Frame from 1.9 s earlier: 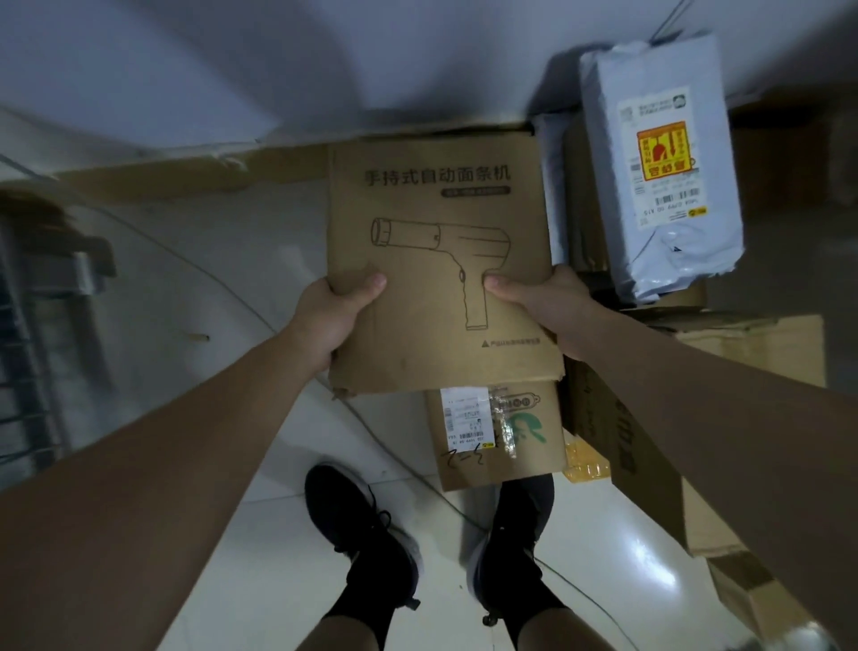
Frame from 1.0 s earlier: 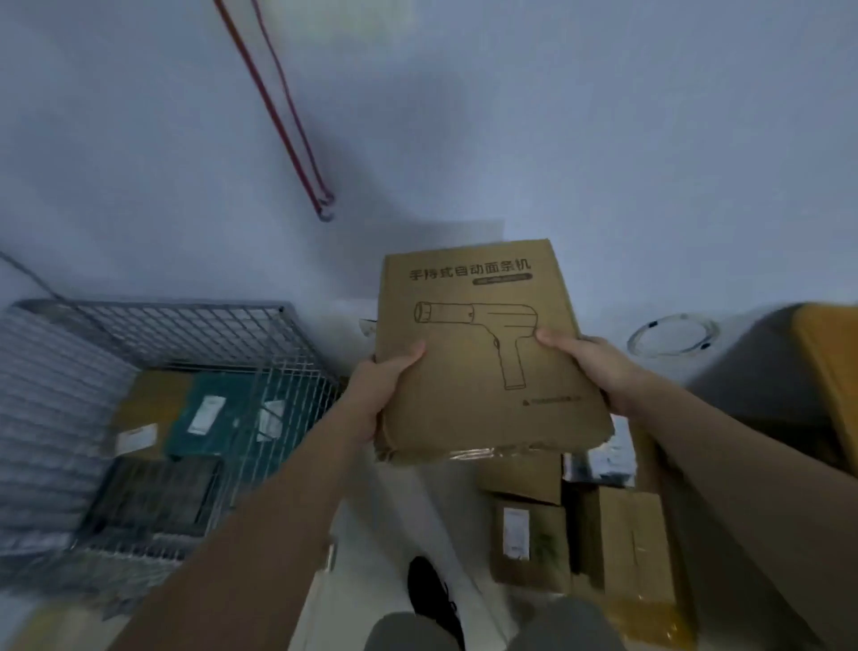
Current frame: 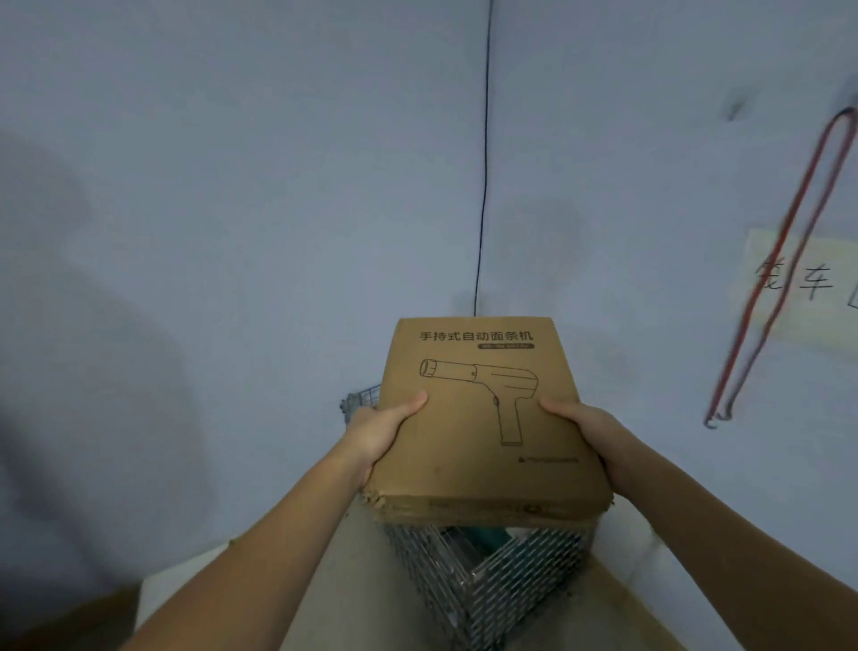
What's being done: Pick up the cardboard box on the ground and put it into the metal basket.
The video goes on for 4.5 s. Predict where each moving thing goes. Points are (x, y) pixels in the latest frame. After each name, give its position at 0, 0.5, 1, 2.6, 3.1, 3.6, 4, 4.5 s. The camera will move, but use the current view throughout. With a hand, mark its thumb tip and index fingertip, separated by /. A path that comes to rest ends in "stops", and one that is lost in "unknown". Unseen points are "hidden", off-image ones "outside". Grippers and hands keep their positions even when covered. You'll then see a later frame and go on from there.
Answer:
flat cardboard box with noodle maker drawing: (485, 416) (385, 384) (346, 345) (429, 388) (424, 474) (402, 498) stops
left hand: (431, 396)/(419, 412) (337, 359)/(329, 379) (304, 323)/(300, 342) (420, 359)/(417, 377) (410, 436)/(408, 462) (387, 472)/(384, 494) (387, 480)/(386, 497) (386, 486)/(383, 500)
right hand: (539, 400)/(537, 413) (414, 359)/(429, 373) (369, 322)/(378, 336) (431, 384)/(444, 398) (441, 451)/(453, 453) (421, 465)/(429, 460) (419, 470)/(428, 463) (421, 479)/(430, 473)

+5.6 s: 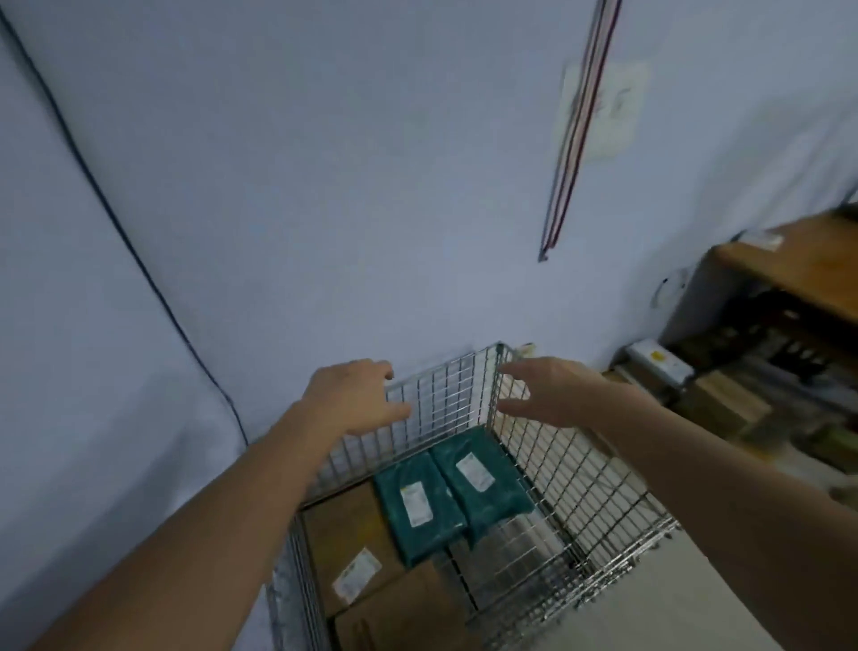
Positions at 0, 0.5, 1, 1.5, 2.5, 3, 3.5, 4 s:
left hand: (414, 405)/(394, 373) (804, 341)/(754, 288) outside outside (791, 236)/(763, 229) (714, 304)/(691, 305) (638, 403)/(623, 403) (615, 409)/(596, 429)
right hand: (494, 402)/(496, 364) outside outside outside (855, 239)/(836, 224) (743, 295)/(729, 291) (658, 393)/(656, 393) (642, 413)/(650, 417)

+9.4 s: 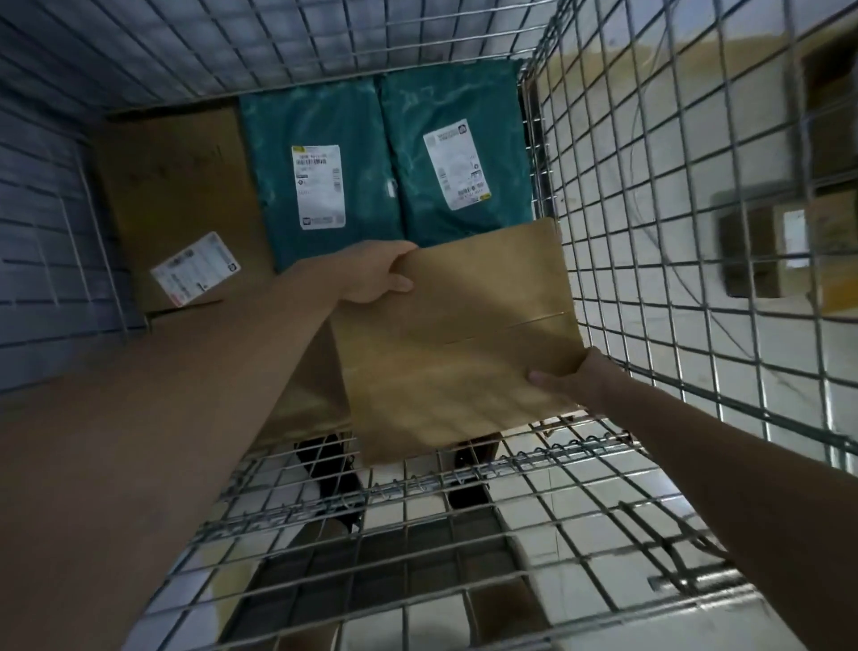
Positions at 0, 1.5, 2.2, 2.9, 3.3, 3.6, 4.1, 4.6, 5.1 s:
large plain taped cardboard box: (456, 342) (531, 296) stops

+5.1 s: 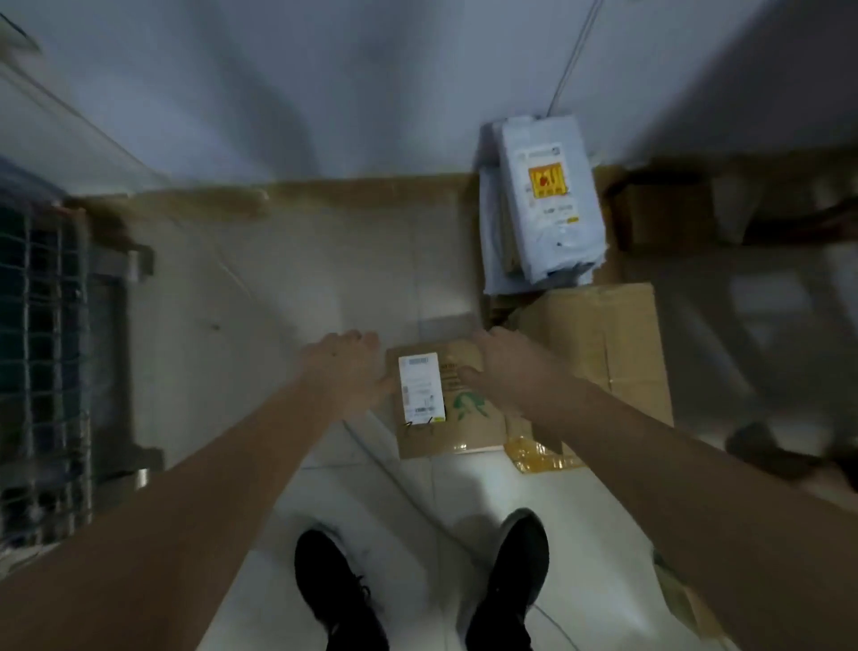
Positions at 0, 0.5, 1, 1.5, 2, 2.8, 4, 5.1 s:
cardboard box with green logo and white label: (446, 399) (444, 392) (395, 384) hidden hidden hidden hidden outside
left hand: (398, 371)/(372, 349) (417, 390)/(413, 401) (332, 351)/(329, 376) unknown
right hand: (463, 367)/(474, 349) (464, 393)/(500, 391) (431, 368)/(464, 376) unknown

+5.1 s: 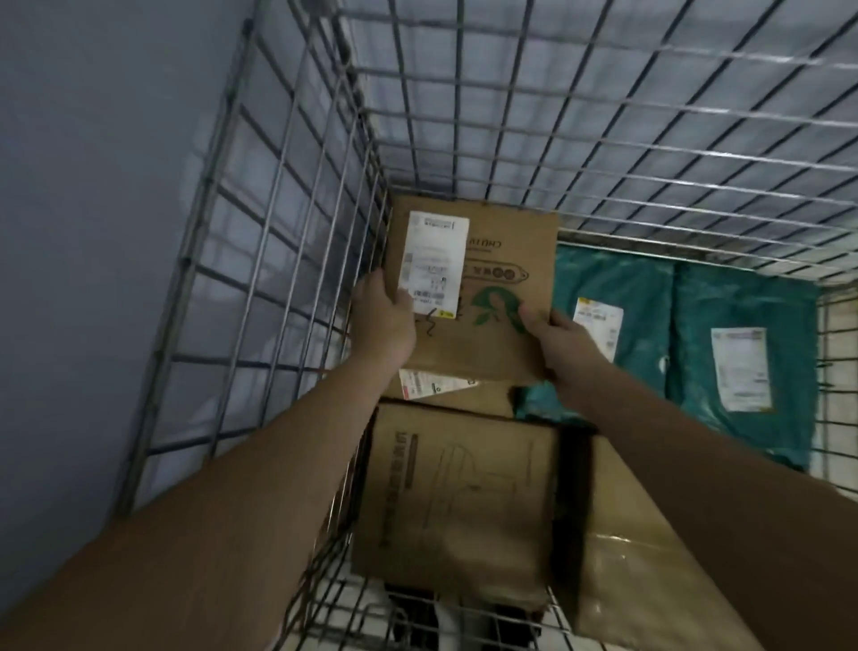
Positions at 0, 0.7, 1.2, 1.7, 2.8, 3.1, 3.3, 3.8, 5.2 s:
left hand: (398, 282)/(392, 271) (465, 298)/(435, 248) unknown
right hand: (516, 309)/(520, 308) (557, 280)/(588, 253) unknown

